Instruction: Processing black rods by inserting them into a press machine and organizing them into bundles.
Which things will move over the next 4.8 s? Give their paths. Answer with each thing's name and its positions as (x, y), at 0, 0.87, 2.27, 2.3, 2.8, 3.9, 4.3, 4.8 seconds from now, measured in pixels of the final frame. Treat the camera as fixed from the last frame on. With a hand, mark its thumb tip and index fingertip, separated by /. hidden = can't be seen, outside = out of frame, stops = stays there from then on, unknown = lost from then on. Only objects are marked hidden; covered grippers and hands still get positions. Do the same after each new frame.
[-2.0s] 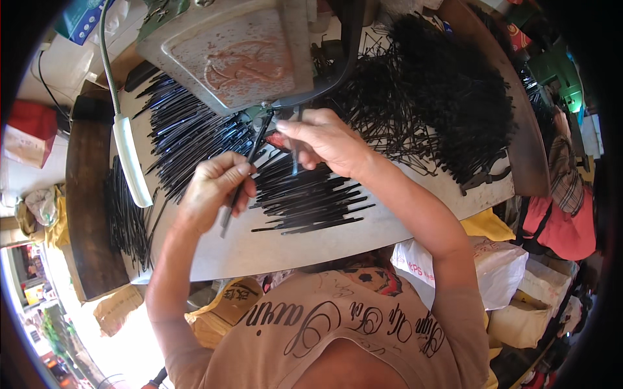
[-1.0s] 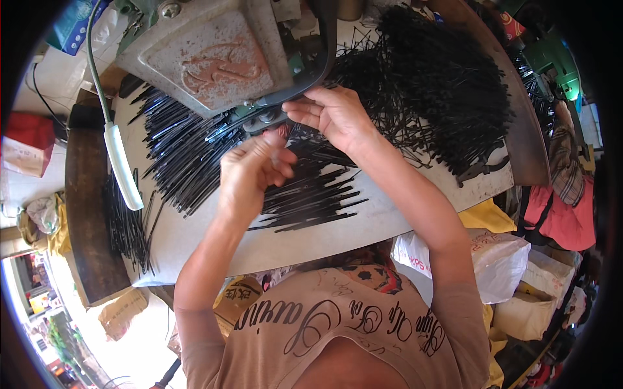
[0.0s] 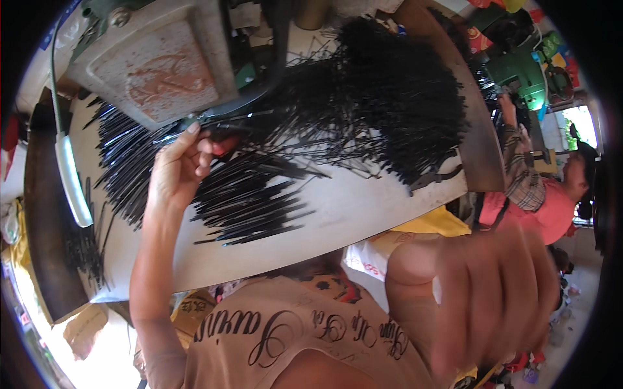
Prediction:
long black channel rod: (209, 128) (204, 203) (191, 213) (191, 214) (184, 209) (194, 198) stops
short black rod: hidden (212, 205) (200, 212) (200, 214) (191, 212) (205, 198) stops
left hand: (191, 125)/(204, 133) (208, 151)/(208, 147) (198, 164)/(200, 152) (200, 165)/(201, 152) (189, 157)/(190, 154) (206, 155)/(206, 155) (202, 150)/(202, 151) (206, 148)/(206, 149)
right hand: (552, 317)/(521, 345) (400, 161)/(400, 152) (298, 74)/(301, 33) (296, 70)/(301, 22) (382, 109)/(379, 106) (303, 137)/(284, 119) (222, 126)/(228, 137) (220, 120)/(228, 134)

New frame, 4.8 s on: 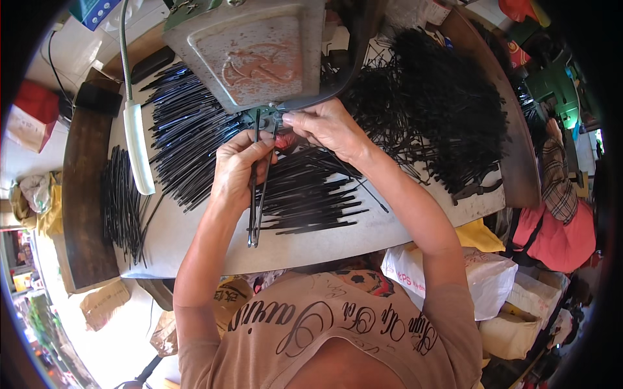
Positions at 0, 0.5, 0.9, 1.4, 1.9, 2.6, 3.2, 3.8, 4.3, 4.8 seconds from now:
thin black wire rod: (346, 170) (333, 176) (309, 187) (298, 186) (291, 186) hidden hidden hidden hidden hidden
short black rod: hidden hidden hidden hidden hidden hidden hidden (269, 141) (267, 123) (268, 124)
short black hooked wire: hidden hidden hidden hidden hidden (344, 124) (330, 127) (316, 130) (294, 117) (291, 114)
left hand: (271, 139)/(271, 139) (269, 141)/(269, 147) (274, 133)/(276, 142) (271, 130)/(274, 139) (274, 126)/(266, 128) (185, 177)/(177, 166) (281, 159)/(281, 151) (263, 152)/(264, 148) (263, 136)/(265, 124) (266, 136)/(269, 125)
right hand: (287, 114)/(293, 127) (290, 122)/(292, 135) (286, 121)/(282, 134) (282, 121)/(281, 136) (282, 118)/(280, 134) (358, 115)/(356, 121) (346, 116)/(349, 116) (318, 116)/(315, 121) (315, 104)/(310, 105) (314, 103)/(308, 103)

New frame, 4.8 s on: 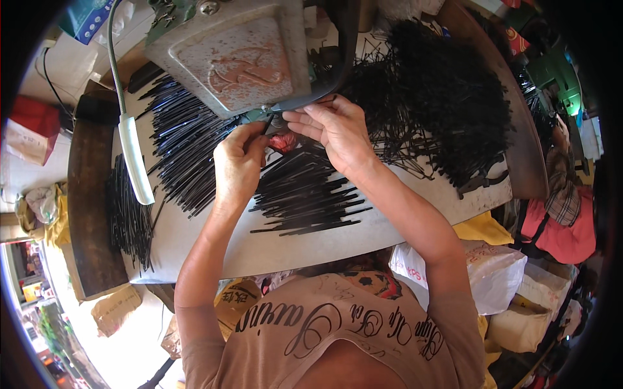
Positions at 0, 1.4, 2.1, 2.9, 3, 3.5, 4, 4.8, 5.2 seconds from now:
short black rod: (266, 125) (341, 140) (349, 153) (308, 144) (309, 143) (310, 141) (308, 142) (293, 144) (300, 149)
long black channel rod: hidden hidden hidden (255, 135) (255, 135) (259, 133) (256, 135) (254, 190) (280, 180)
short black hooked wire: (288, 114) (325, 123) hidden hidden hidden hidden hidden hidden hidden
left hand: (265, 138)/(267, 126) (293, 162)/(298, 157) (213, 164)/(218, 158) (251, 142)/(253, 130) (252, 142)/(254, 130) (256, 141)/(257, 129) (255, 139)/(256, 127) (260, 172)/(266, 182) (282, 176)/(281, 193)
right hand: (311, 102)/(305, 102) (318, 139)/(315, 144) (335, 129)/(340, 151) (286, 119)/(296, 136) (286, 119)/(297, 136) (288, 117)/(296, 134) (286, 116)/(294, 134) (272, 129)/(278, 143) (301, 133)/(297, 142)

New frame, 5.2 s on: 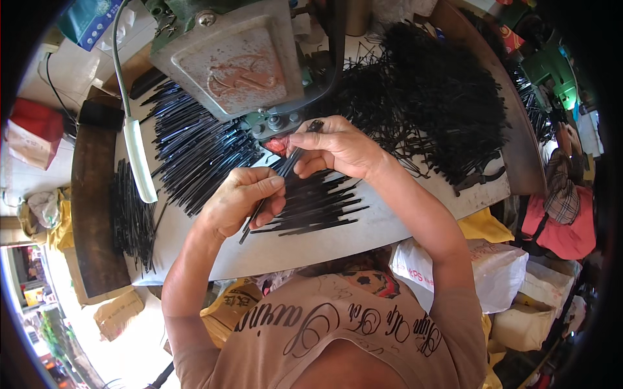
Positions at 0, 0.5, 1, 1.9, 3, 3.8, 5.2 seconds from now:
short black rod: (297, 151) hidden hidden hidden (266, 181) (263, 186) (266, 182)
long black channel rod: (277, 181) (277, 147) (272, 119) (269, 120) (254, 177) (252, 185) (256, 181)
thin black wire rod: hidden hidden hidden hidden hidden (340, 173) (316, 189)
left hand: (280, 177)/(280, 194) (279, 174)/(273, 160) (249, 118)/(260, 125) (253, 119)/(263, 126) (259, 146)/(262, 147) (264, 149)/(266, 134) (267, 145)/(266, 157)
right hand: (298, 135)/(294, 144) (311, 118)/(302, 124) (312, 99)/(303, 101) (317, 100)/(306, 103) (369, 130)/(362, 121) (284, 121)/(281, 129) (283, 127)/(284, 141)

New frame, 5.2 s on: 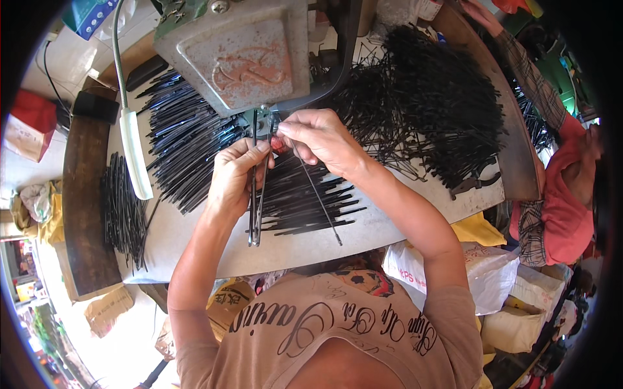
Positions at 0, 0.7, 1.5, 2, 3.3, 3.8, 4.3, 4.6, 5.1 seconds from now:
thin black wire rod: (314, 189) (294, 187) (289, 190) (275, 187) hidden hidden hidden hidden hidden
left hand: (265, 142)/(264, 155) (270, 134)/(268, 146) (269, 134)/(265, 147) (270, 132)/(263, 134) (155, 156)/(153, 148) (152, 135)/(146, 129) (150, 206)/(140, 197) (133, 213)/(124, 213) (118, 205)/(110, 207)
right hand: (283, 125)/(283, 139) (275, 122)/(275, 137) (276, 121)/(274, 137) (278, 123)/(278, 139) (332, 113)/(330, 122) (320, 116)/(316, 126) stops

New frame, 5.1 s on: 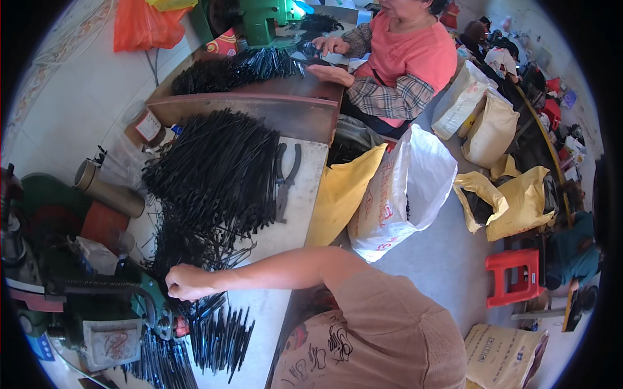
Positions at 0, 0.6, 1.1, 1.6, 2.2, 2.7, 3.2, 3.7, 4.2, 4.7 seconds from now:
short black rod: hidden hidden hidden hidden (170, 341) (164, 339) (183, 348) (166, 332) stops
left hand: outside (196, 347)/(190, 340) (192, 351)/(190, 349) (183, 359)/(183, 357) (174, 346)/(169, 343) (167, 344)/(163, 340) (179, 346)/(175, 340) (171, 336)/(165, 332) stops
right hand: (173, 292)/(179, 296) (187, 299)/(186, 292) (184, 297)/(180, 290) (167, 302)/(169, 298) (174, 327)/(177, 327) (168, 319)/(173, 319) stops

